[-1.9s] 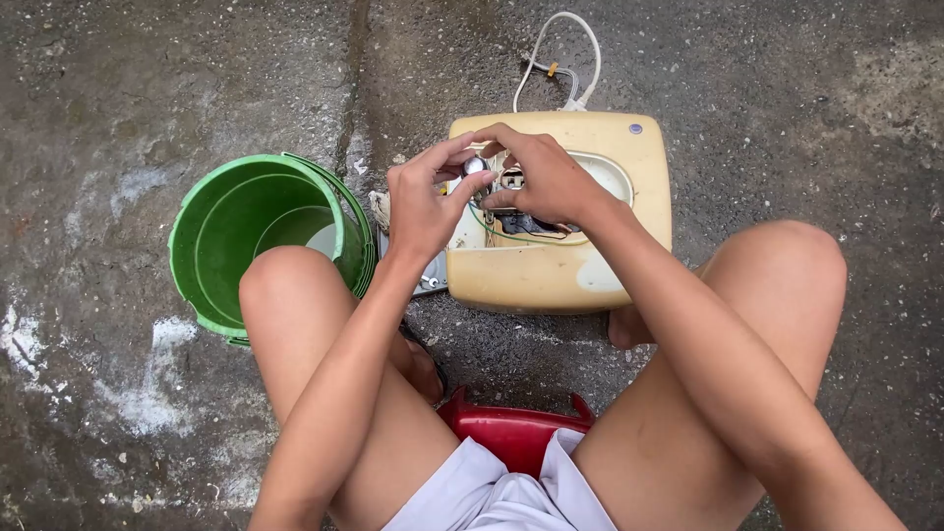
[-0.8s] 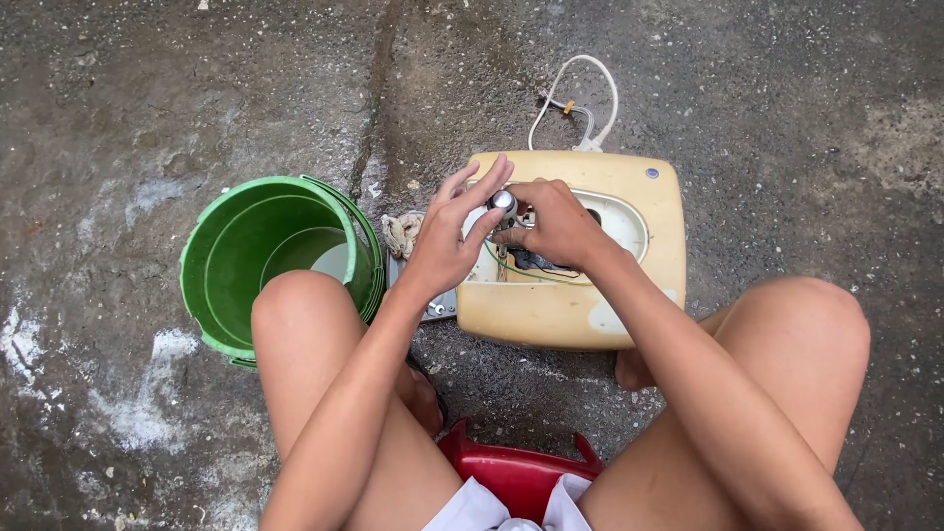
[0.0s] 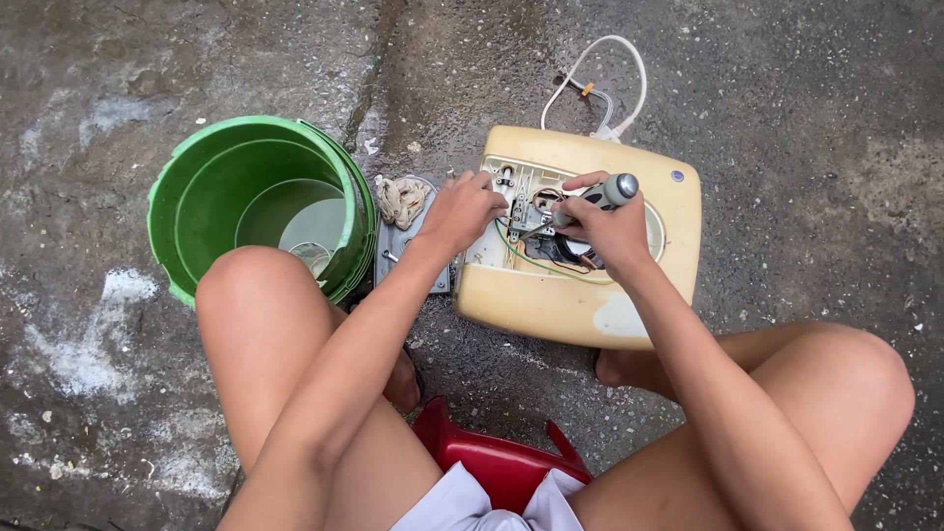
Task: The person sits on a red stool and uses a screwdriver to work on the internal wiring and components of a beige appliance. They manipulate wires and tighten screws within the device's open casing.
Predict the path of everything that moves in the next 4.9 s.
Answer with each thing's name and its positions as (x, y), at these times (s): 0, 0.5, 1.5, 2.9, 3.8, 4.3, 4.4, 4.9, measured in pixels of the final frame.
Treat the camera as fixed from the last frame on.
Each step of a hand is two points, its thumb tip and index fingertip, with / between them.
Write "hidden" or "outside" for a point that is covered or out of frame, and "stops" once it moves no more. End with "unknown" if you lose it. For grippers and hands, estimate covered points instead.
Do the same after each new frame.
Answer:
gray and black screwdriver: (587, 202) (594, 186) (582, 179) (567, 164) (533, 163) (551, 160) (550, 159) (559, 160)
left hand: (500, 212)/(503, 211) (509, 223)/(512, 221) (502, 208)/(503, 201) (502, 205)/(506, 207) (502, 200)/(511, 198) (539, 184)/(513, 185) (556, 207)/(541, 178) (559, 207)/(536, 174)
right hand: (562, 206)/(563, 190) (571, 180)/(578, 169) (566, 171)/(573, 163) (550, 168)/(552, 153) (513, 172)/(513, 168) (510, 155)/(556, 155) (516, 166)/(552, 97) (514, 163)/(577, 135)

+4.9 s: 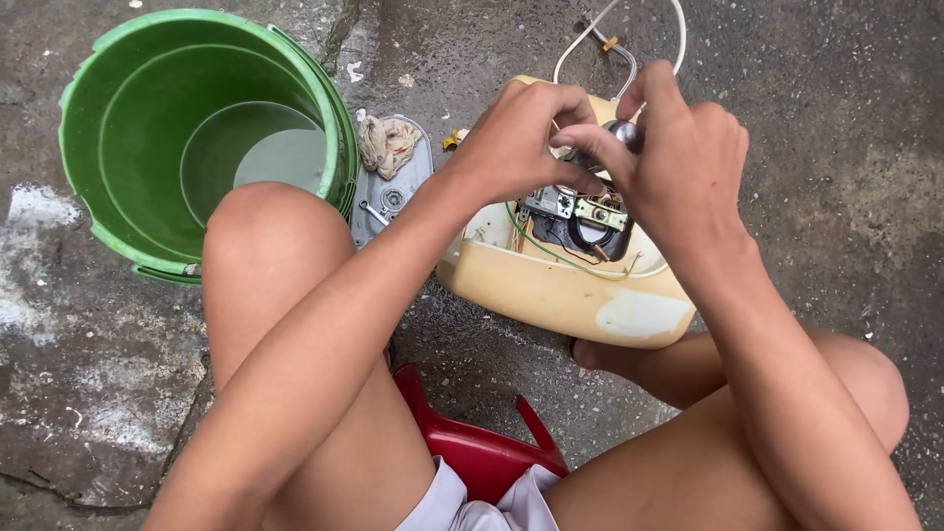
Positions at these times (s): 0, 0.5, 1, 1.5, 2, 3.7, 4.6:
gray and black screwdriver: (612, 139) (613, 140) (609, 138) (591, 141) (602, 146) (593, 156) (568, 158)
left hand: (598, 195)/(580, 151) (606, 192)/(606, 127) (584, 168)/(618, 138) (596, 174)/(601, 147) (596, 192)/(598, 144) (589, 185)/(608, 149) (535, 212)/(523, 184)
right hand: (557, 136)/(639, 110) (595, 118)/(661, 147) (629, 151)/(626, 122) (604, 159)/(608, 88) (568, 123)/(653, 139) (576, 195)/(609, 136) (570, 167)/(572, 161)

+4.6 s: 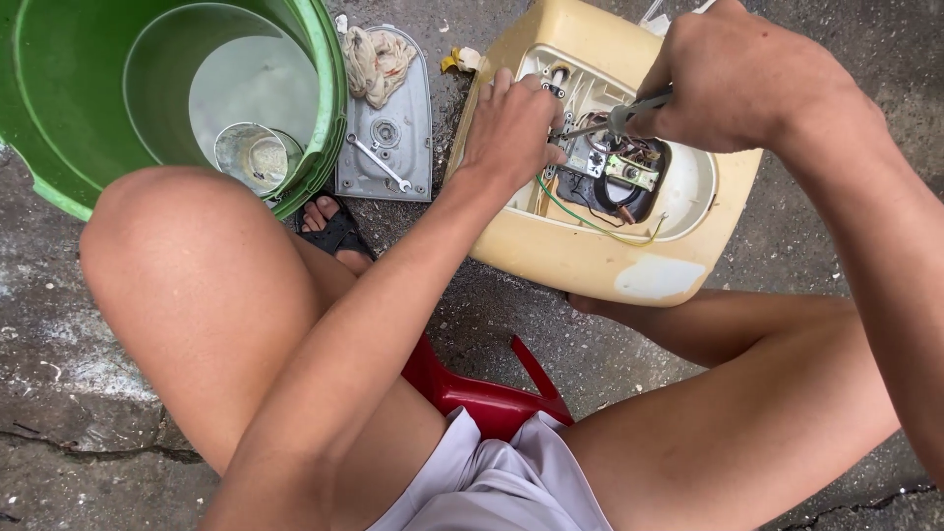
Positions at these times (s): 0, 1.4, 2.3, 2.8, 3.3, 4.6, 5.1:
gray and black screwdriver: (631, 114) (623, 105) (665, 158) (652, 196) (650, 182) (653, 157) (649, 149)
left hand: (566, 162)/(555, 128) (585, 144)/(564, 128) (539, 146)/(549, 137) (539, 131)/(528, 129) (533, 127)/(526, 132) (533, 138)/(540, 136) (534, 139)/(536, 138)
right hand: (636, 127)/(633, 114) (610, 96)/(659, 110) (658, 146)/(626, 147) (668, 196)/(636, 183) (654, 185)/(621, 176) (646, 160)/(616, 161) (643, 151)/(618, 151)

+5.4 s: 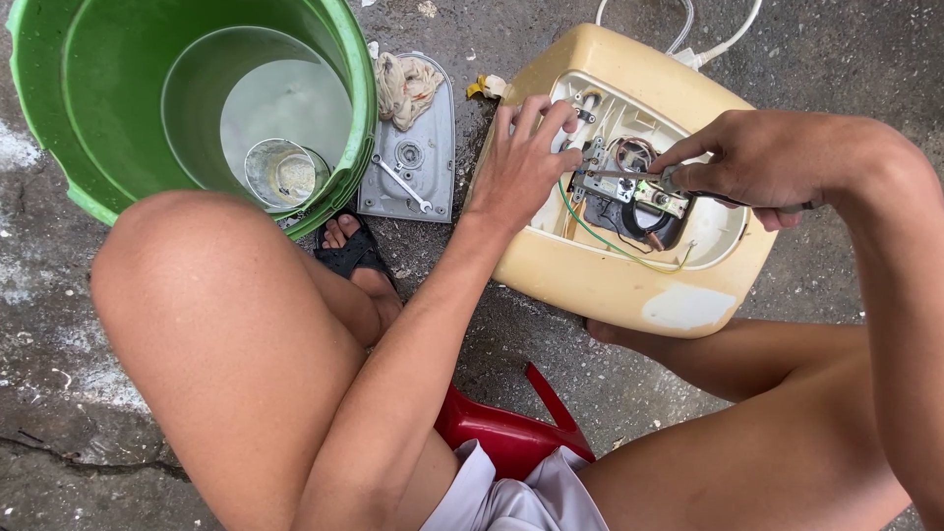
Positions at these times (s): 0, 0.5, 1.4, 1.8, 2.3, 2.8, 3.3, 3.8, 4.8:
gray and black screwdriver: (681, 180) (643, 169) (709, 150) (734, 147) (710, 152) (723, 159) (742, 177) (743, 168) (739, 170)
left hand: (563, 167)/(566, 168) (569, 170)/(569, 170) (606, 172)/(604, 158) (715, 190)/(730, 174) (706, 201)/(749, 119) (702, 195)/(755, 112) (734, 212)/(741, 172) (734, 233)/(754, 145) (721, 216)/(739, 163)
right hand: (678, 177)/(651, 180) (661, 152)/(678, 180) (708, 170)/(735, 131) (685, 112)/(755, 146) (708, 171)/(743, 139) (744, 192)/(751, 115) (727, 159)/(788, 176) (709, 153)/(763, 169) (727, 187)/(759, 149)

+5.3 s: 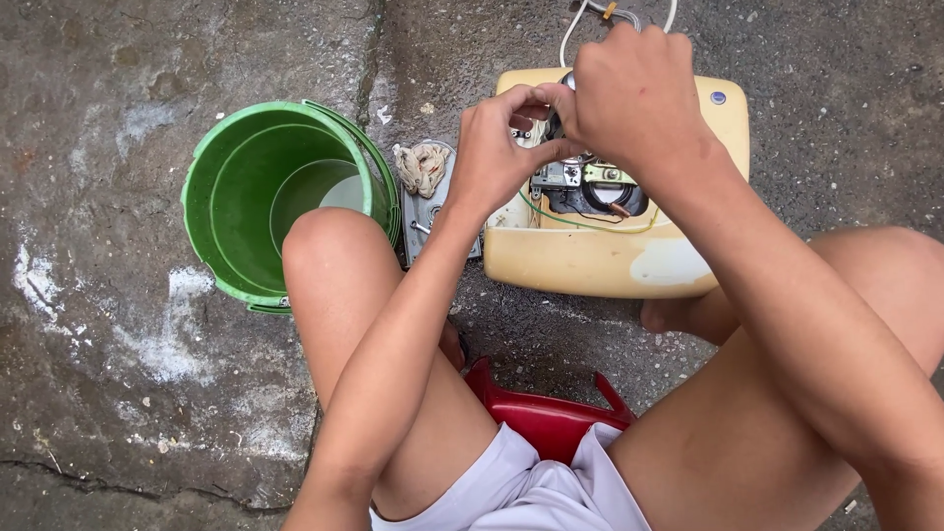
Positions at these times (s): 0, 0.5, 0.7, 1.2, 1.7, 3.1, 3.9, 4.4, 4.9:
gray and black screwdriver: (563, 100) (552, 113) (548, 129) (543, 147) (545, 133) (601, 145) (598, 158) (592, 124) (602, 140)
left hand: (578, 150)/(557, 108) (548, 146)/(557, 141) (556, 152)/(549, 131) (438, 156)/(458, 155) (422, 169)/(439, 167) (476, 170)/(465, 167) (491, 189)/(483, 173) stops
right hand: (543, 83)/(602, 77) (511, 99)/(564, 63) (531, 153)/(563, 108) (553, 144)/(571, 148) (541, 139)/(550, 130) (568, 168)/(583, 172) (558, 176)/(567, 193) (545, 146)/(560, 154) (566, 172)/(578, 169)

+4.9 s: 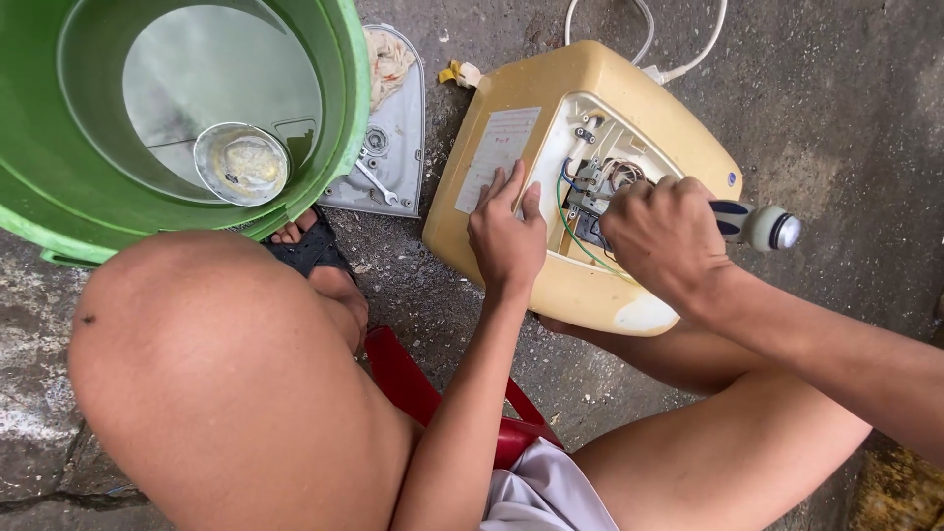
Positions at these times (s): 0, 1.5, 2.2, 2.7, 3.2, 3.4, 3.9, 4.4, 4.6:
gray and black screwdriver: (702, 217) (703, 289) (665, 299) (665, 277) (664, 273) (674, 265) stops
green and yellow wire: (588, 254) (588, 254) (583, 236) (583, 239) (581, 247) (588, 244) (590, 241) (581, 235) (576, 237)
left hand: (532, 189)/(520, 164) (616, 260)/(613, 234) (601, 268)/(592, 260) (611, 291)/(593, 262) (615, 298)/(600, 264) (613, 300)/(603, 261) (625, 296)/(614, 255) (616, 245)/(589, 209) (378, 223)/(377, 223)
right hand: (641, 225)/(650, 224) (678, 281)/(680, 288) (653, 277)/(657, 272) (654, 263)/(649, 256) (653, 266)/(653, 240) (656, 265)/(655, 240) (647, 259)/(649, 233) (650, 259)/(647, 244) (645, 259)/(647, 243)

